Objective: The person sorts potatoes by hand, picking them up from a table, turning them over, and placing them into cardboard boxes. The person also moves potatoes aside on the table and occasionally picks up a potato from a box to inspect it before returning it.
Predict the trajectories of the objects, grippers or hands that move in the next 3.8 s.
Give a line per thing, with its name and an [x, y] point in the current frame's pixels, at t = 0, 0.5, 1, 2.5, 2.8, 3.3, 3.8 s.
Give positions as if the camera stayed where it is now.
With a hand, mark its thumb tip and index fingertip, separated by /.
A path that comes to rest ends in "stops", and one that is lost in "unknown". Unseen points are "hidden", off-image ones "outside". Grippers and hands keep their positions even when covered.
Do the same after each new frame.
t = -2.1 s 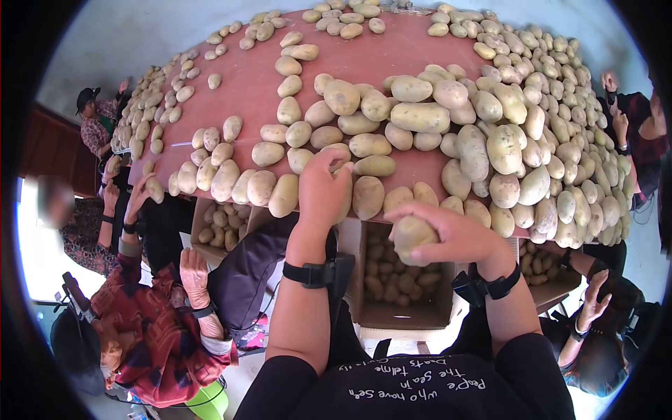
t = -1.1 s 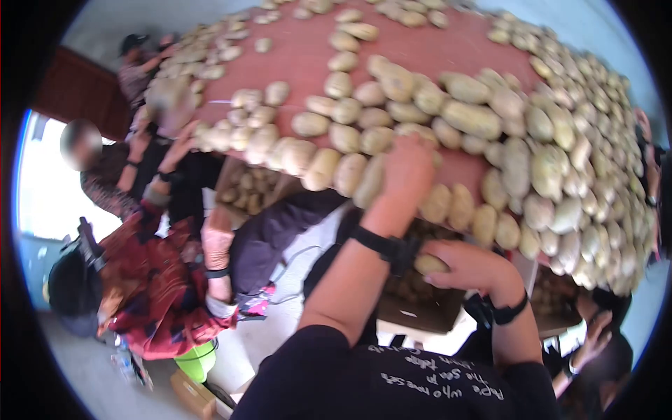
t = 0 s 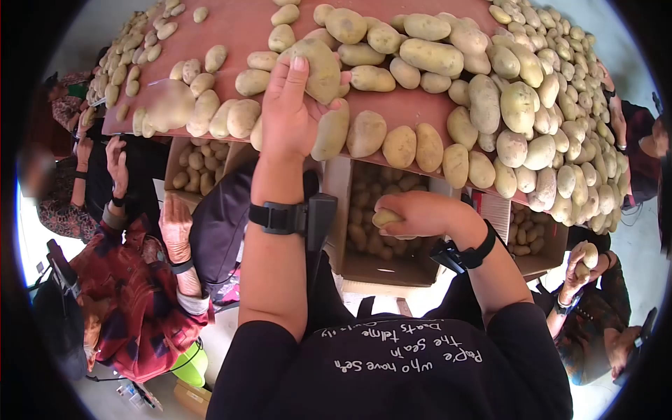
round yellow potato: [386, 219] [374, 239] [379, 238] hidden hidden hidden hidden
greenish oval potato with dark spots: [317, 69] [341, 64] [397, 81] [421, 248] hidden hidden hidden
yellow-green oval potato: [334, 80] [334, 80] [334, 80] [334, 80] [334, 80] [341, 78] [371, 68]
left hand: [296, 58]/[317, 50] [346, 86]/[338, 47] [373, 118]/[386, 62] [305, 81]/[302, 70] [331, 93]/[313, 79] [343, 93]/[315, 80] [373, 96]/[352, 62]
right hand: [385, 234]/[383, 214] [381, 259]/[372, 236] [383, 256]/[383, 234] [411, 245]/[412, 238] [395, 229]/[402, 225] [394, 220]/[394, 208] [398, 199]/[387, 188]

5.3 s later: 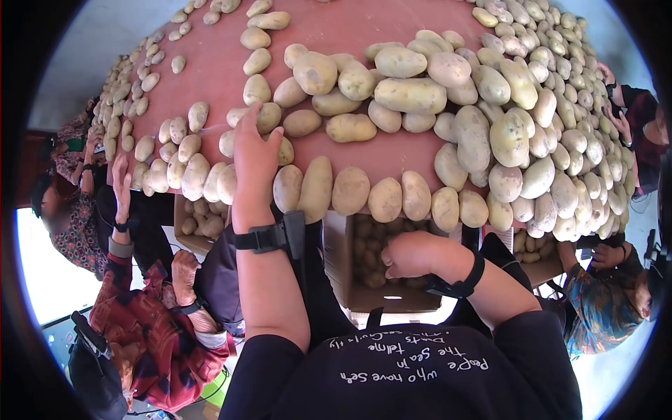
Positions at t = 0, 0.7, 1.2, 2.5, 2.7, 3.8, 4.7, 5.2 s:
pale oval potato: [268, 117] [256, 109] [394, 227] hidden hidden hidden hidden hidden
pale yellow oval potato: [284, 150] [284, 150] [284, 150] [278, 133] [362, 183] hidden hidden hidden
brownish oval potato: [301, 123] [301, 123] [301, 123] [301, 123] [302, 123] [307, 124] [389, 233] hidden
left hand: [276, 129]/[259, 101] [236, 117]/[237, 101] [359, 231]/[376, 188] [299, 148]/[270, 114] [373, 217]/[355, 133] [306, 138]/[295, 109] [361, 194]/[373, 153] [349, 148]/[332, 119]
right hand: [391, 277]/[396, 269] [382, 276]/[378, 259] [426, 198]/[375, 209] [379, 282]/[373, 268] [404, 233]/[376, 221] [383, 275]/[377, 257] [396, 214]/[364, 223] [382, 286]/[386, 279]

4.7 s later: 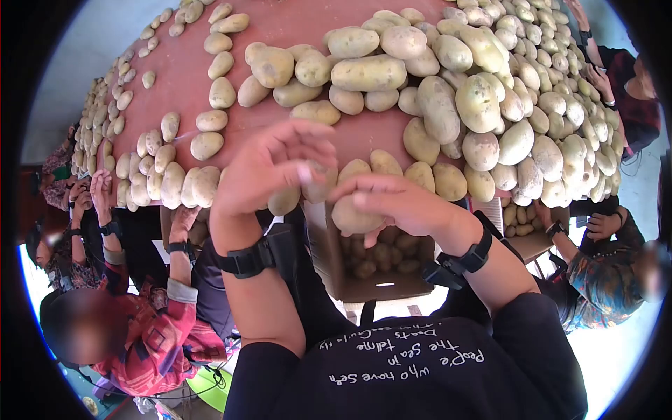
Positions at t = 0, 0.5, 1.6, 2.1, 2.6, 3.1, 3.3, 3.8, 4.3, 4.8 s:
oblong yellow potato: [315, 112] [314, 115] [366, 198] hidden hidden hidden hidden hidden hidden hidden
pinkish round potato: [403, 42] [403, 42] [403, 42] [403, 42] [403, 42] [403, 42] [401, 42] [405, 40] [395, 238] hidden
left hand: [316, 175]/[327, 132] [310, 135]/[292, 108] [356, 218]/[362, 162] [311, 187]/[318, 164] [312, 243]/[323, 242] [278, 213]/[294, 221] [277, 192]/[292, 197] [299, 202]/[316, 198] [360, 223]/[397, 222] [385, 292]/[384, 276]
right hand: [356, 191]/[329, 206] [362, 271]/[368, 264] [392, 186]/[359, 171] [388, 271]/[383, 258] [406, 310]/[407, 282] [410, 143]/[407, 116] [417, 63]/[396, 23] [397, 60]/[390, 23] [391, 244]/[373, 224] [356, 66]/[346, 37]

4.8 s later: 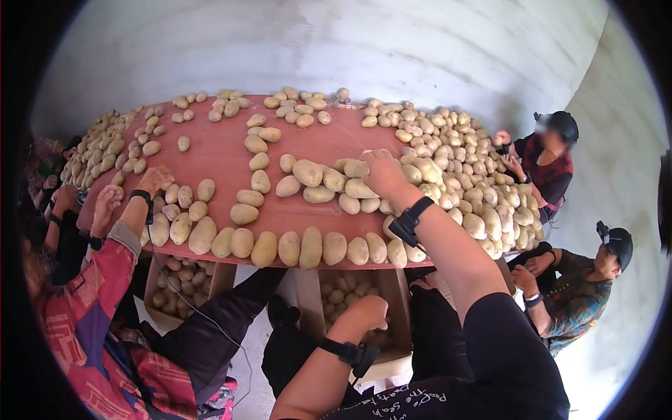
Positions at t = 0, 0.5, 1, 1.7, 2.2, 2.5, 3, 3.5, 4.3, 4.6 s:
pale oblong potato: [356, 168] [362, 161] [396, 288] hidden hidden hidden hidden hidden hidden hidden
large lumpy yellow potato: [426, 199] [426, 199] [426, 199] [426, 199] [425, 198] [425, 197] [423, 256] [378, 327] [368, 348] [379, 345]
left hand: [383, 330]/[379, 320] [378, 334]/[376, 324] [364, 317]/[349, 316] [377, 301]/[371, 289] [388, 299]/[383, 289] [390, 299]/[384, 289] [393, 283]/[393, 277] [373, 293]/[373, 286] [363, 295]/[359, 287] [364, 296]/[361, 287]
right hand: [366, 177]/[362, 161] [362, 165]/[365, 154] [410, 275]/[388, 278] [385, 310]/[380, 307] [424, 215]/[435, 187] [422, 216]/[432, 183] [443, 260]/[421, 237] [389, 325]/[369, 310] [376, 347]/[369, 328] [390, 323]/[390, 324]

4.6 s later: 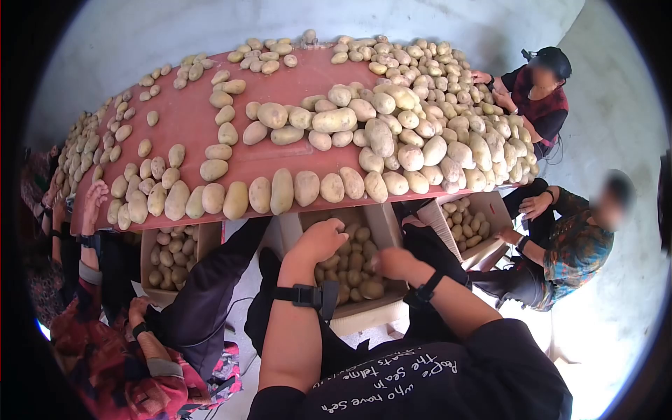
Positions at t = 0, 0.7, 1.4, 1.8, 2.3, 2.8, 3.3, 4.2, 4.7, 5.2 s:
pinkish round potato with a blemish: [411, 157] [409, 154] [356, 260] hidden hidden hidden hidden hidden hidden hidden
long greyish potato: [379, 136] [379, 136] [379, 136] [379, 136] [376, 131] [370, 177] [366, 249] hidden hidden hidden
large long yellow potato: [334, 120] [334, 120] [334, 120] [334, 120] [334, 120] [334, 120] [334, 120] [330, 121] [327, 119] [344, 178]
left hand: [344, 236]/[340, 227] [350, 235]/[346, 227] [339, 229]/[336, 222] [340, 231]/[335, 223] [345, 232]/[339, 224] [352, 215]/[349, 201] [338, 217]/[335, 212] [350, 223]/[341, 216] [348, 218]/[342, 211] [309, 183]/[332, 181]
right hand: [378, 264]/[378, 265] [410, 165]/[418, 145] [351, 262]/[349, 252] [373, 196]/[372, 190] [370, 146]/[389, 127] [387, 170]/[367, 175] [363, 255]/[360, 241] [346, 134]/[337, 114] [338, 131]/[331, 107] [358, 161]/[333, 160]

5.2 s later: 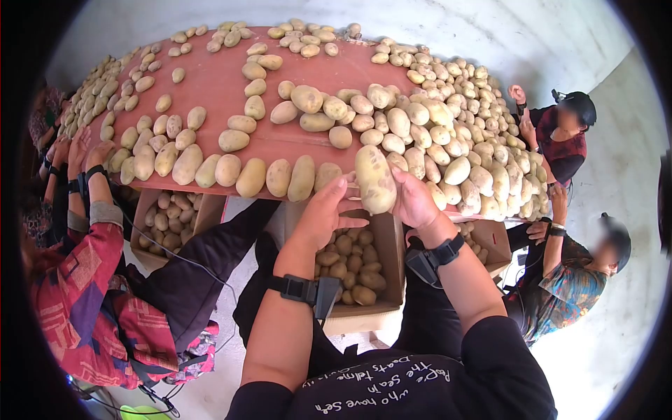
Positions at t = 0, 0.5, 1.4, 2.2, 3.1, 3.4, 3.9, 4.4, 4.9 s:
large long yellow potato: [375, 178] [355, 203] [357, 247] stops
small round beige potato: [372, 136] [372, 136] [372, 136] [370, 138] [348, 175] [348, 213] [360, 258] hidden hidden
left hand: [341, 176]/[361, 179] [306, 173]/[357, 169] [300, 168]/[338, 166] [287, 167]/[317, 159] [345, 194]/[343, 169] [322, 184]/[326, 178] [305, 176]/[313, 173] [300, 174]/[305, 169] [299, 174]/[306, 169]
right hand: [395, 164]/[367, 158] [356, 224]/[355, 177] [372, 260]/[370, 252] [377, 142]/[370, 131] [360, 166]/[343, 160] [346, 214]/[338, 189] [357, 260]/[357, 249] [345, 189]/[336, 189] [338, 153]/[329, 136]

